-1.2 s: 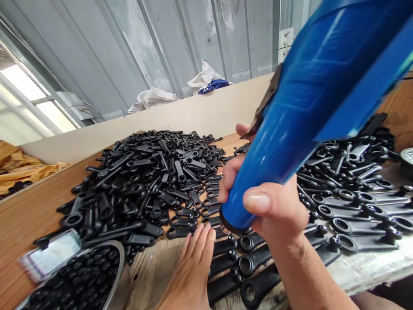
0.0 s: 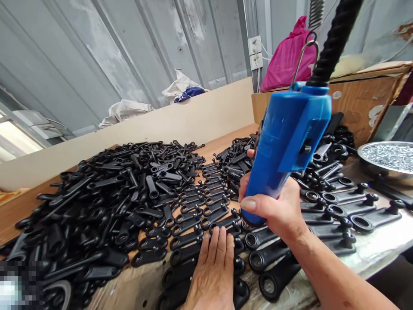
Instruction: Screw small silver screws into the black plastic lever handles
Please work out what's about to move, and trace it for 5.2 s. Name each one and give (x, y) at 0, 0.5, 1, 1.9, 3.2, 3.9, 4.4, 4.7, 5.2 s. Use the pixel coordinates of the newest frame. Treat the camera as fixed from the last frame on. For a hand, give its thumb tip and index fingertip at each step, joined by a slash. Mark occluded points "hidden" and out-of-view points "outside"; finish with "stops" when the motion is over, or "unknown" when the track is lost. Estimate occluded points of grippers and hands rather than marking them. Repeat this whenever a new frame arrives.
blue electric screwdriver: (284, 151) (235, 150) (198, 169) (180, 179) (184, 191) (189, 174) (191, 173) (185, 179) (186, 179)
left hand: (228, 282)/(231, 238) (191, 280)/(195, 245) (194, 254)/(205, 240) (201, 259)/(208, 244) (212, 263)/(216, 244) (207, 260)/(212, 244) (210, 264)/(214, 244) (210, 263)/(214, 243) (209, 271)/(210, 242)
right hand: (238, 198)/(251, 184) (193, 206)/(209, 199) (168, 209)/(181, 207) (163, 214)/(179, 193) (159, 236)/(169, 222) (170, 203)/(189, 170) (170, 204)/(190, 171) (164, 215)/(181, 178) (167, 211)/(186, 174)

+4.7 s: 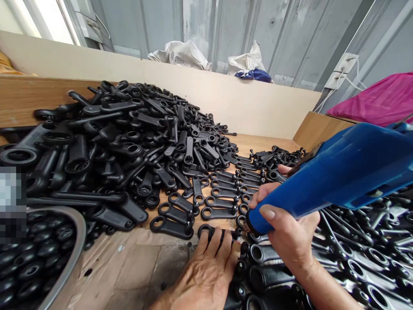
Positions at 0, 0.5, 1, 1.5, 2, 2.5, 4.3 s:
blue electric screwdriver: (332, 175) (360, 179) (356, 190) (352, 195) (329, 205) (339, 231) (384, 208)
left hand: (232, 264)/(238, 244) (228, 273)/(240, 243) (227, 261)/(236, 244) (231, 262)/(237, 243) (233, 266)/(238, 244) (236, 266)/(239, 243) outside/(242, 244)
right hand: (260, 201)/(281, 165) (300, 205)/(306, 166) (322, 232)/(303, 167) (313, 237)/(298, 177) (285, 261)/(270, 202) (269, 298)/(269, 218) unknown

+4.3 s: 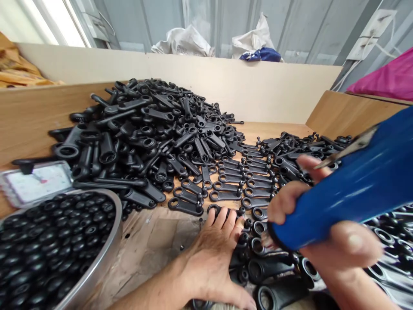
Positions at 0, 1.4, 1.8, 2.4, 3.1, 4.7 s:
blue electric screwdriver: (355, 181) (389, 185) outside outside outside outside
black plastic lever handle: hidden (209, 290) (203, 289) (195, 288) (195, 288) (204, 276)
left hand: outside/(245, 221) (185, 299)/(191, 309) (220, 302)/(242, 293) (247, 273)/(265, 246) (247, 297)/(252, 247) (215, 264)/(210, 252)
right hand: (352, 232)/(306, 161) (401, 191)/(352, 144) (359, 191)/(360, 187) (367, 190)/(351, 183) (369, 196)/(333, 180) (379, 202)/(342, 188)

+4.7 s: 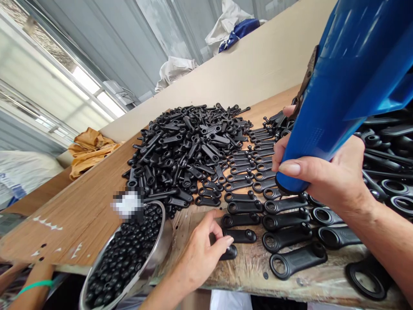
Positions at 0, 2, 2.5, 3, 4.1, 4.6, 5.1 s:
blue electric screwdriver: (345, 86) (257, 185) hidden hidden (357, 83) (353, 70) (364, 77)
black plastic lever handle: (221, 247) (247, 261) (246, 262) (244, 262) (245, 257) hidden hidden
bunch of black lever handles: (241, 215) (241, 215) (241, 215) (241, 215) (244, 233) hidden hidden
left hand: (225, 238)/(223, 231) (250, 263)/(258, 261) (250, 259)/(257, 254) (250, 260)/(256, 257) (253, 284)/(248, 222) unknown
right hand: (279, 164)/(290, 153) (242, 254)/(239, 182) unknown

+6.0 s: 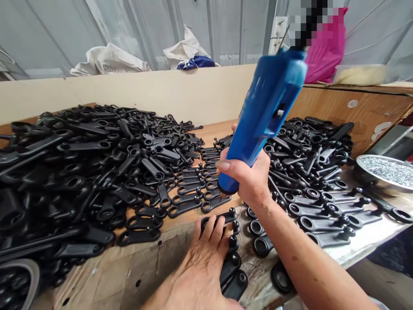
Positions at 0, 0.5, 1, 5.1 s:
blue electric screwdriver: (261, 116) (254, 145) (296, 78) hidden
left hand: (237, 308)/(231, 229) (219, 247)/(231, 232) outside/(227, 228) (157, 303)/(181, 263)
right hand: (214, 161)/(231, 153) (220, 160)/(240, 157) (227, 135)/(252, 141) unknown

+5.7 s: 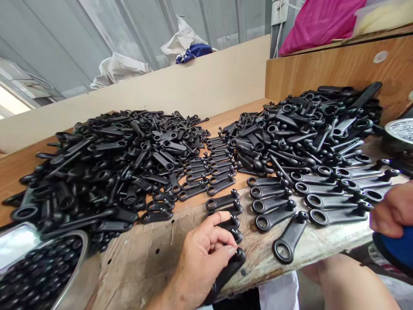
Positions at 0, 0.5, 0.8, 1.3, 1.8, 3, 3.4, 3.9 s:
blue electric screwdriver: hidden hidden (263, 88) (250, 99) (239, 110) (233, 115) (230, 126) (247, 109)
left hand: (233, 248)/(231, 219) (227, 257)/(219, 202) (223, 218)/(230, 201) (229, 217)/(235, 205) (227, 211)/(234, 204) (235, 217)/(238, 204) (243, 221)/(239, 203) (236, 213)/(236, 203)

